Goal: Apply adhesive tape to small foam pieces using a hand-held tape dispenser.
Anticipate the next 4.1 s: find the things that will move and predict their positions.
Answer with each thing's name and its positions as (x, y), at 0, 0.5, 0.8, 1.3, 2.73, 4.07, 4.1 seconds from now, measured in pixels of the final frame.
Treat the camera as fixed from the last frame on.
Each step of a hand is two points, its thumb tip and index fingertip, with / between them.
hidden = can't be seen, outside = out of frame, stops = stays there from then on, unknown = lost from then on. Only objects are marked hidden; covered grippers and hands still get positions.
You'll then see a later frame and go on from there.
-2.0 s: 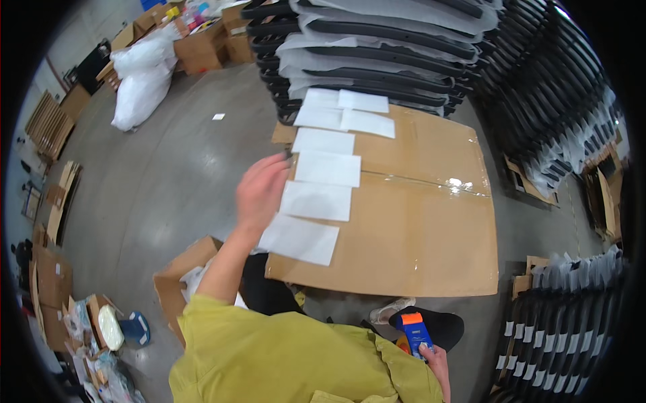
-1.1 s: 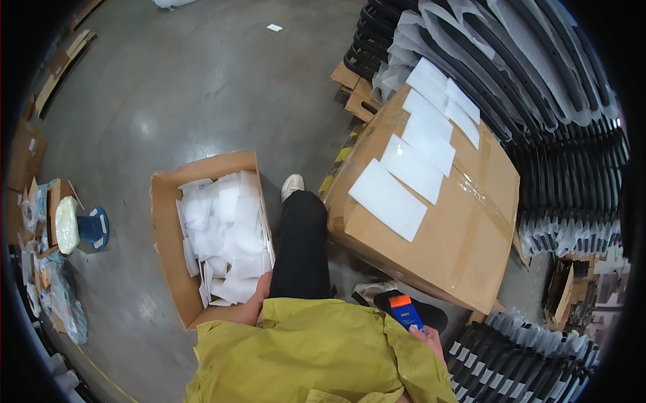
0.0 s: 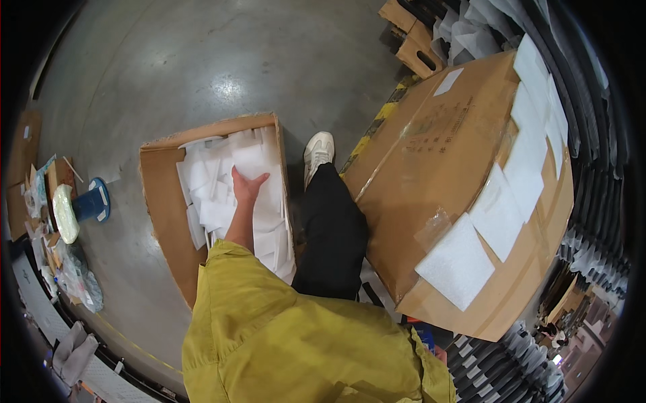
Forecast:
blue and orange tape dispenser: (423, 333) (421, 345) (522, 328) (522, 277) (523, 268) (446, 364) (445, 364)
stack of white foam pieces: (252, 161) (244, 159) (212, 201) (210, 220) (513, 269) (529, 247) (529, 247)
left hand: (268, 177)/(237, 167) (239, 184)/(219, 186) (207, 208)/(198, 201) (208, 229)/(198, 219) (514, 276)/(513, 245) (491, 343)/(501, 334) (492, 350)/(501, 341)
right hand: (423, 346)/(419, 349) (422, 371)/(424, 364) (510, 365)/(520, 352) (393, 331)/(400, 322) (519, 306)/(535, 302) (441, 392)/(449, 378) (439, 392)/(448, 379)

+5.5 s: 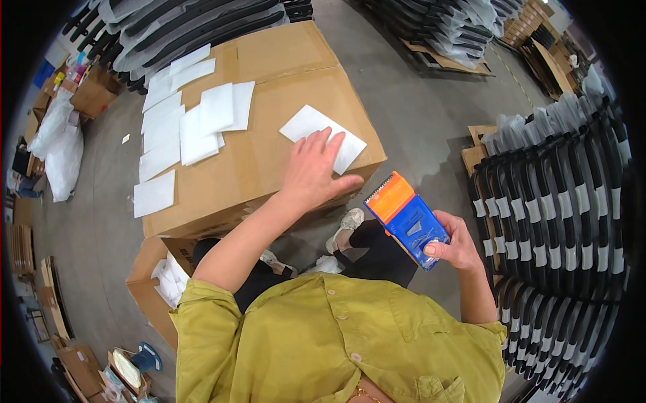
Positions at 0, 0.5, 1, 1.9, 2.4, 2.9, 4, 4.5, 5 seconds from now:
blue and orange tape dispenser: (408, 221) (399, 235) (354, 241) (350, 214) (355, 238) (366, 255) (377, 245) (364, 240) (369, 241)
white foam piece: (323, 138) (324, 138) (320, 138) (329, 144) (316, 161) (309, 158) (108, 113) (159, 121) (183, 72)
left hand: (349, 163)/(338, 136) (347, 183)/(351, 152) (342, 184)/(338, 188) (323, 122)/(319, 118) (303, 181)/(315, 205) (325, 174)/(326, 174) (118, 117)/(124, 110) (163, 124)/(174, 118) (194, 80)/(207, 74)
right hand: (424, 251)/(419, 230) (411, 266)/(408, 243) (358, 274)/(363, 252) (353, 230)/(356, 228) (363, 255)/(363, 249) (372, 288)/(377, 269) (397, 254)/(387, 246) (380, 252)/(371, 244) (385, 257)/(375, 247)

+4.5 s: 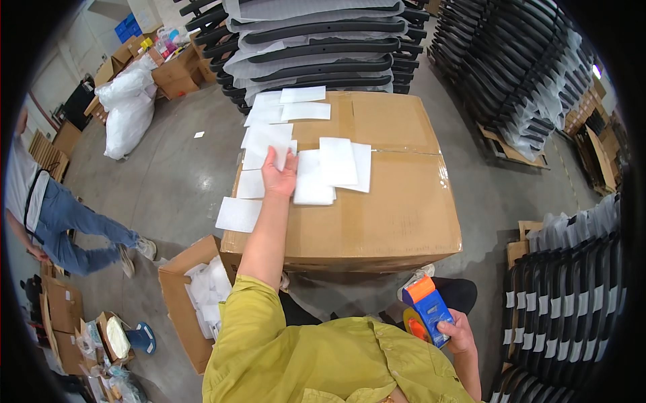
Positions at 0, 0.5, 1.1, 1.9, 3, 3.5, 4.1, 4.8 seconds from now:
blue and orange tape dispenser: (427, 312) (427, 314) (426, 308) (422, 308) (411, 312) stops
white foam piece: (268, 145) (323, 117) (298, 131) (291, 134) stops
white foam piece: (256, 184) (256, 184) (256, 184) (296, 180) (291, 181) (268, 175) (252, 185) (250, 185)
left hand: (269, 148)/(279, 146) (325, 127)/(335, 125) (277, 138)/(282, 129) (322, 192)/(317, 190) (308, 190)/(308, 187) (282, 186)/(282, 179) (263, 201)/(262, 198) (300, 182)/(294, 165)
right hand: (439, 324)/(430, 316) (439, 329)/(429, 319) (436, 324)/(431, 317) (433, 325)/(426, 316) (423, 331)/(420, 321) (421, 329)/(418, 320) stops

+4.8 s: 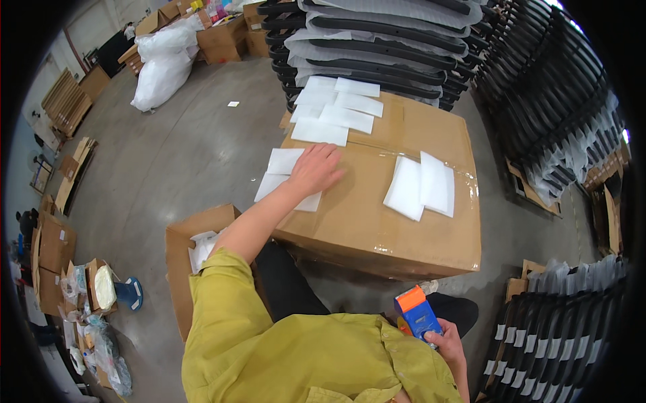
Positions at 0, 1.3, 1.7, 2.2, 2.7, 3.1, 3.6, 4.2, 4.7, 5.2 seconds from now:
blue and orange tape dispenser: (418, 316) (418, 316) (415, 316) (419, 321) (424, 325) (418, 322) (431, 323) (432, 323) (414, 323) (407, 325)
white foam piece: hidden hidden hidden hidden (434, 182) (439, 177) (404, 187) (382, 220) stops
left hand: (342, 170)/(340, 153) (334, 152)/(323, 134) (301, 209)/(297, 188) (340, 194)/(338, 176) (428, 196)/(429, 161) (426, 184)/(420, 169) (393, 183)/(392, 182) (370, 214)/(354, 193) (414, 291)/(413, 290) (403, 293)/(403, 293)
right hand: (425, 335)/(423, 329) (425, 336)/(423, 331) (423, 335)/(421, 329) (424, 340)/(423, 335) (424, 348)/(424, 340) (422, 345)/(422, 336) (436, 341)/(432, 332) (436, 351)/(435, 333) (417, 351)/(421, 331) (409, 351)/(416, 331)

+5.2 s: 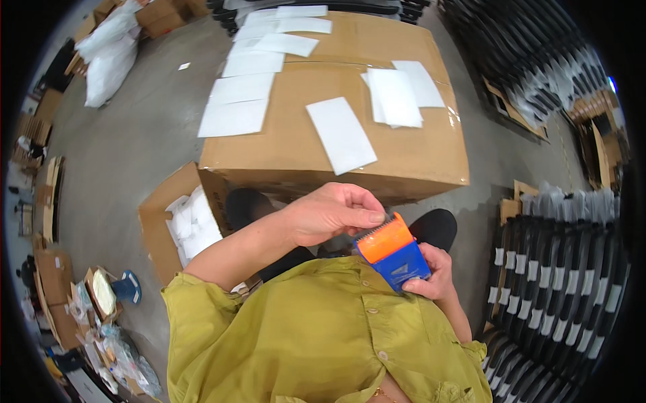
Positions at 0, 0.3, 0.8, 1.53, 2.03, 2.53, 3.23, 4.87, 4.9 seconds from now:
blue and orange tape dispenser: (394, 254) (391, 246) (385, 233) (384, 219) (383, 241) (403, 254) (404, 248) (415, 255) (415, 255)
white foam piece: (341, 135) (341, 135) (341, 135) (342, 138) (345, 146) (455, 256) (234, 156) (229, 151) (229, 151)
white foam piece: hidden hidden hidden hidden hidden hidden hidden (385, 112) (379, 123)
left hand: (379, 214)/(380, 215) (371, 181)/(373, 207) (357, 156)/(354, 161) (319, 115)/(309, 106) (360, 166)/(360, 168) (401, 240)/(404, 236) (218, 175)/(215, 149) (362, 141)/(375, 129) (347, 154)/(362, 141)
right hand: (401, 286)/(405, 261) (399, 279)/(401, 255) (396, 269)/(395, 250) (398, 233)/(387, 229) (393, 263)/(390, 254) (416, 250)/(401, 246) (413, 251)/(405, 249) (424, 269)/(415, 261) (425, 271)/(416, 262)

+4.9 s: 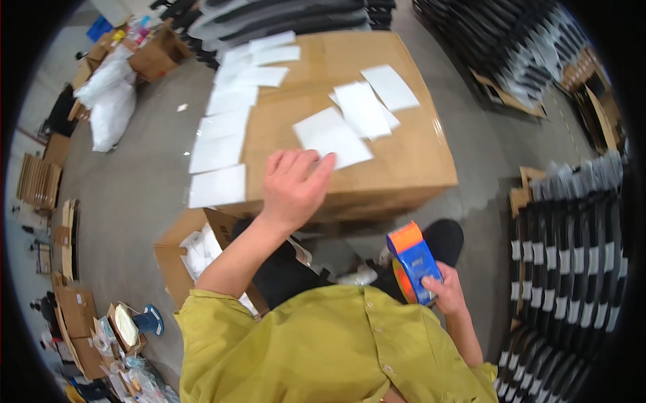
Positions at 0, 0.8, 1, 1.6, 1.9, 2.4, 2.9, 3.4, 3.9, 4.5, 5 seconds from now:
blue and orange tape dispenser: (413, 264) (401, 273) (397, 257) (395, 229) (379, 200) (382, 231) (392, 259) (404, 249) (419, 262) (410, 256) (417, 262)
white foam piece: (332, 139) (314, 156) (314, 156) (322, 153) (322, 153) (315, 175) (315, 168) (436, 379) (258, 91) (261, 99) (262, 93)
left hand: (322, 173)/(331, 158) (380, 234)/(382, 242) (364, 197)/(373, 218) (320, 141)/(314, 141) (316, 136)/(307, 128) (317, 188)/(341, 205) (332, 174)/(333, 171) (413, 322)/(407, 325) (233, 105)/(247, 84) (275, 116)/(253, 97) (280, 104)/(267, 88)
right hand: (424, 280)/(416, 272) (410, 302)/(414, 280) (410, 290)/(411, 266) (409, 252)/(406, 241) (386, 208)/(383, 209) (393, 242)/(390, 238) (404, 288)/(407, 272) (419, 251)/(411, 256) (427, 272)/(421, 270) (418, 266)/(412, 265) (423, 278)/(420, 275)

